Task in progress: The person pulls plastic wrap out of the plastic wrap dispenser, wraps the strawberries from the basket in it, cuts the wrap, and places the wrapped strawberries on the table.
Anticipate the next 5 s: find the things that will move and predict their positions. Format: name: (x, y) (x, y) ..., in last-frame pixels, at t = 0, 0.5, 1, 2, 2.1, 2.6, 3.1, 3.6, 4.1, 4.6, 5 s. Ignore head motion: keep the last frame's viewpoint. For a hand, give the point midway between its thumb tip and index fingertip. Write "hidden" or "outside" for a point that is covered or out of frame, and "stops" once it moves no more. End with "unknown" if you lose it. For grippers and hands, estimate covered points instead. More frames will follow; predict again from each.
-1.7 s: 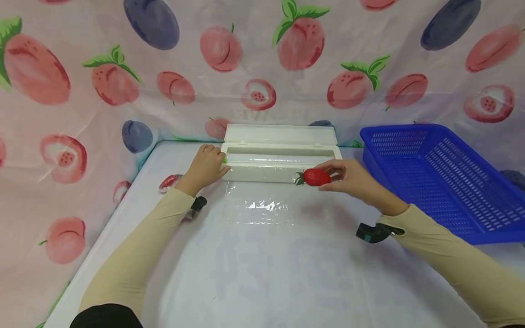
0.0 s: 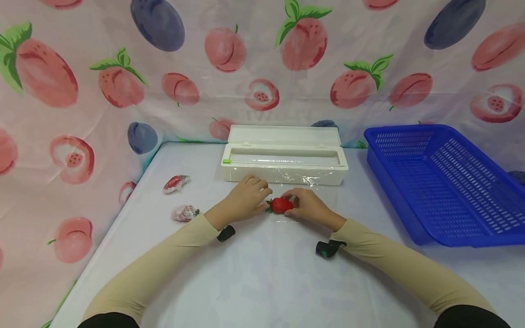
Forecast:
red strawberry with green leaves: (281, 206) (280, 205) (282, 204) hidden hidden (286, 202) (284, 200) (282, 199) (278, 200) (278, 197) (280, 194)
clear plastic wrap sheet: (281, 204) (281, 204) (284, 203) (285, 197) (285, 197) (288, 195) (289, 192) (289, 190) (286, 189) (282, 187) (282, 185)
left hand: (270, 198) (276, 204) (273, 216) (290, 211) (291, 207) (281, 199) (279, 199) (278, 197) (280, 193) (274, 187) (275, 197)
right hand: (284, 206) (285, 205) (300, 222) (307, 213) (307, 212) (308, 202) (309, 192) (310, 183) (290, 200) (287, 198) (286, 194)

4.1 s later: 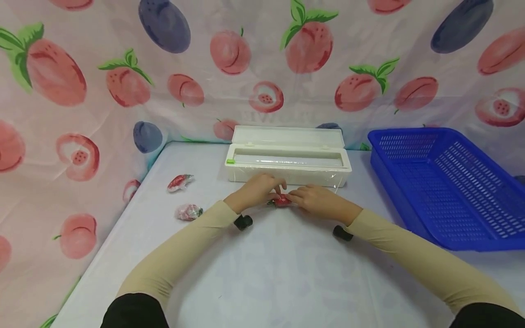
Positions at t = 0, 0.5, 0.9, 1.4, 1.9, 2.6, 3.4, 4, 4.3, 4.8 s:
red strawberry with green leaves: (281, 200) (282, 198) (283, 195) (285, 192) (284, 188) (285, 183) (286, 177) (286, 173) (286, 173) (285, 181)
clear plastic wrap sheet: (289, 190) (286, 188) (285, 186) (286, 183) (285, 180) (285, 177) (286, 174) (286, 172) (287, 172) (286, 176)
left hand: (284, 194) (277, 188) (278, 198) (279, 191) (281, 188) (283, 182) (283, 176) (280, 172) (281, 172) (280, 178)
right hand: (293, 201) (290, 199) (289, 195) (290, 189) (291, 187) (292, 184) (292, 176) (296, 172) (299, 175) (295, 178)

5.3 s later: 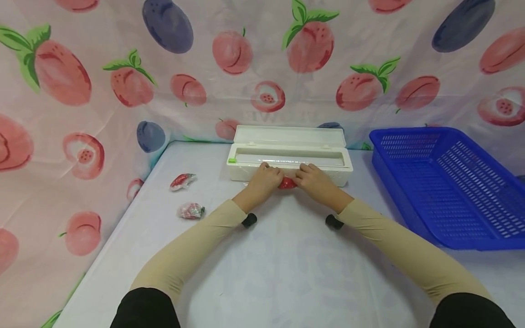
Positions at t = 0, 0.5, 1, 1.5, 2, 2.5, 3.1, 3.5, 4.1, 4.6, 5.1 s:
clear plastic wrap sheet: (287, 178) (286, 179) (285, 181) (264, 183) stops
left hand: (280, 180) (276, 187) (274, 181) (247, 165) (235, 162) stops
right hand: (296, 181) (298, 182) (298, 185) (283, 170) (245, 163) (234, 164) (239, 164) (240, 164) (241, 165) (255, 165) (267, 164)

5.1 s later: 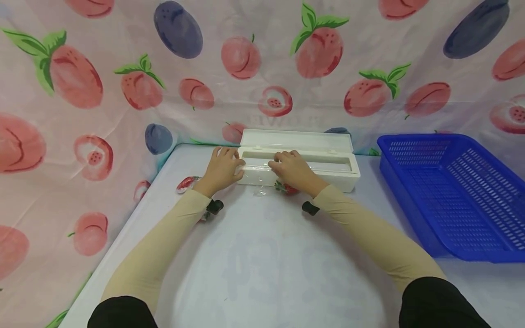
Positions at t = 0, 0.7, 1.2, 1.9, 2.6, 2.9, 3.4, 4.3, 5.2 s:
red strawberry with green leaves: (289, 189) (289, 189) (289, 189) (289, 189) (286, 188) (285, 189) (293, 201) (295, 206) (296, 205)
clear plastic wrap sheet: (270, 187) (270, 187) (270, 187) (270, 187) (276, 185) (274, 186) (279, 197) (292, 204) (296, 203)
left hand: (245, 168) (245, 167) (245, 168) (245, 168) (243, 165) (243, 163) (258, 177) (287, 207) (292, 205)
right hand: (274, 168) (307, 171) (335, 171) (344, 170) (289, 187) (289, 184) (296, 205) (300, 207) (300, 207)

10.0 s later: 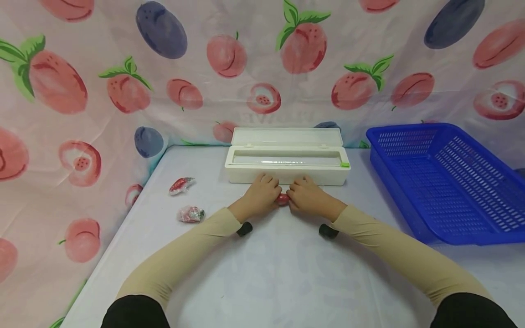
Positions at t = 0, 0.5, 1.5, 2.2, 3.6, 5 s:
red strawberry with green leaves: (282, 200) (283, 198) (282, 199) (282, 198) (280, 194) (288, 187)

